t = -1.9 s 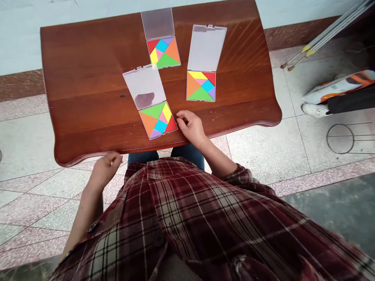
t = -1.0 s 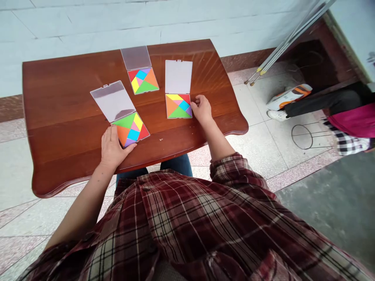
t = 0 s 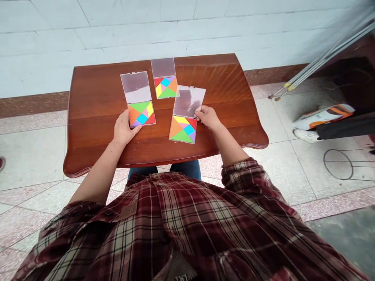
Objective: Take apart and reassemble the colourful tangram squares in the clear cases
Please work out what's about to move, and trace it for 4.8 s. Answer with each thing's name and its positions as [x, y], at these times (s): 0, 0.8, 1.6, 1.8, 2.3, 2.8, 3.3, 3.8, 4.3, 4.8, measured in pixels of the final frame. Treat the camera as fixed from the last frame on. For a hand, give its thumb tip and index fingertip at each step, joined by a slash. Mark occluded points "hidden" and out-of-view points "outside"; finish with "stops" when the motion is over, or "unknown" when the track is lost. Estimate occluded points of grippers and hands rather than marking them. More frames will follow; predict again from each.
clear tangram case: [186, 116] [171, 120] [172, 121] [171, 121] [171, 120] [171, 121] [174, 120] stops
red triangle piece: [193, 123] [193, 123] [193, 123] [193, 123] [193, 123] [179, 125] [182, 127] [196, 126] stops
yellow parallelogram piece: [182, 119] [182, 119] [182, 119] [182, 119] [182, 119] [182, 119] [182, 119] [182, 119] [170, 123] [168, 123]
left hand: [141, 126]/[133, 112] [161, 138]/[159, 129] [171, 147]/[161, 124] stops
right hand: [197, 114]/[196, 114] [185, 125]/[183, 120] [181, 135]/[177, 124] [182, 135]/[178, 124] [181, 134]/[178, 124] [180, 129]/[178, 119] [182, 123]/[183, 124] [197, 122]/[197, 123] [172, 129]/[175, 122] [172, 129]/[176, 127]

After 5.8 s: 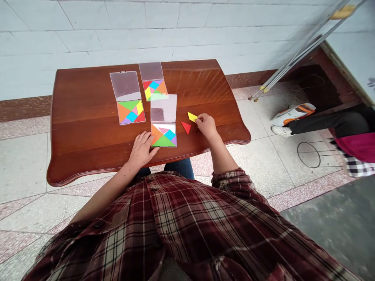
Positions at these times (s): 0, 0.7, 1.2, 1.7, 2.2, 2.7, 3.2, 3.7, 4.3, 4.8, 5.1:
blue square piece: [170, 135] [168, 133] [172, 140] [192, 126] stops
small pink triangle piece: [164, 130] [164, 130] [164, 130] [164, 130] [169, 131] [182, 123] [192, 124] stops
small purple triangle piece: [175, 141] [175, 141] [175, 141] [175, 141] [175, 141] [175, 141] [177, 144] [179, 138] [195, 127] stops
large orange triangle piece: [156, 133] [156, 133] [156, 133] [156, 133] [156, 133] [156, 133] [156, 133] [156, 133] [156, 133] [159, 134] [179, 123]
right hand: [197, 120]/[196, 121] [168, 138]/[168, 131] [171, 139]/[171, 134] [192, 123]/[193, 124] [169, 132]/[168, 127] [181, 126]/[179, 126] [180, 146]/[173, 141] [179, 141]/[179, 140] [168, 133]/[166, 127] [160, 134]/[161, 135] [180, 121]/[184, 121]

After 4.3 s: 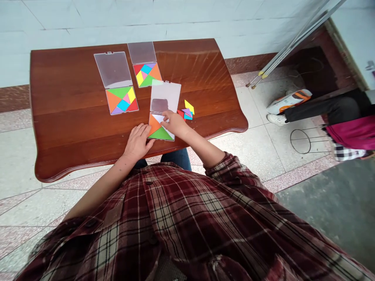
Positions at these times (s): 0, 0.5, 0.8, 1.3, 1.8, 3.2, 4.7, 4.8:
large orange triangle piece: [154, 124] [153, 124] [174, 111] [199, 110] stops
large green triangle piece: [161, 134] [161, 134] [161, 134] [161, 134] [158, 132] [156, 126] [152, 132] [153, 132]
right hand: [163, 123]/[161, 116] [155, 124]/[156, 125] [176, 109]/[180, 110] [205, 106]/[204, 106] [158, 138]/[162, 126] [157, 134]/[157, 134] [158, 135]/[157, 130] [158, 135]/[157, 130]

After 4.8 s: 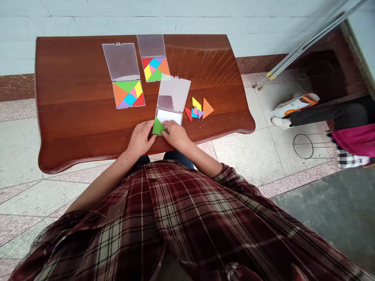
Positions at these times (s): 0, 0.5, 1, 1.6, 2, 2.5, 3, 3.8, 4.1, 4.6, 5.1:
large orange triangle piece: [207, 108] [207, 108] [207, 108] [205, 108] [205, 107] [205, 108] [205, 107] [173, 121] [171, 124] [180, 116] [195, 114]
left hand: [155, 135]/[155, 123] [155, 136]/[157, 132] [154, 135]/[155, 129] [154, 135]/[154, 125] [155, 135]/[156, 128] stops
right hand: [163, 132]/[162, 127] [165, 133]/[162, 128] [190, 115]/[187, 113] [204, 109]/[209, 104] [203, 110]/[209, 105] [205, 111]/[209, 108] [204, 114]/[208, 111] [176, 117]/[174, 118] [174, 119]/[172, 120] [185, 111]/[182, 111] [197, 111]/[194, 106]

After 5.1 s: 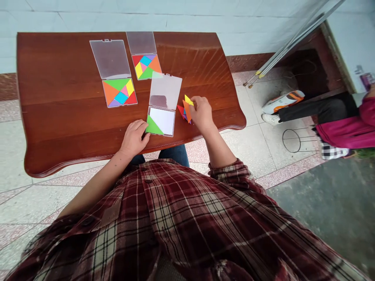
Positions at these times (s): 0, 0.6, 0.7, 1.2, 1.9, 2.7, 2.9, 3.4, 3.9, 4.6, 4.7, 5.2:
large green triangle piece: [152, 127] [151, 126] [154, 124] [152, 123] [156, 124] [155, 129] [155, 129] [155, 131] [154, 133] stops
left hand: [148, 133]/[149, 127] [149, 134]/[150, 122] [149, 133]/[148, 119] [148, 133]/[148, 119] [148, 133]/[147, 119] [149, 133]/[150, 128] [148, 133]/[150, 130] [148, 136]/[150, 133] [147, 137]/[149, 133] [146, 136]/[148, 128] stops
right hand: [189, 108]/[186, 103] [153, 126]/[154, 125] [155, 124]/[157, 125] [155, 128]/[154, 124] [162, 130]/[158, 120] [163, 131]/[155, 125] [162, 131]/[155, 125] [162, 134]/[155, 127] [161, 135]/[154, 128] [193, 110]/[196, 104] [187, 112]/[193, 107] [194, 109]/[194, 109]

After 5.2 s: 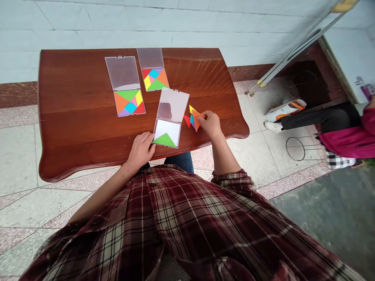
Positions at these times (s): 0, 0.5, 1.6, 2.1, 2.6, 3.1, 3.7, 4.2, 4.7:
clear tangram case: [170, 119] [170, 120] [171, 117] [171, 117] [171, 118] [171, 118] [171, 118] [171, 118] [162, 118]
large orange triangle piece: [197, 119] [181, 125] [160, 136] [166, 137] [166, 133] [159, 129] [159, 132] stops
right hand: [199, 118]/[199, 118] [184, 119]/[182, 119] [156, 127]/[157, 125] [154, 121]/[156, 122] [173, 134]/[164, 130] [168, 129]/[161, 124] [165, 130]/[159, 129] [179, 134]/[176, 130] [175, 138]/[172, 131]

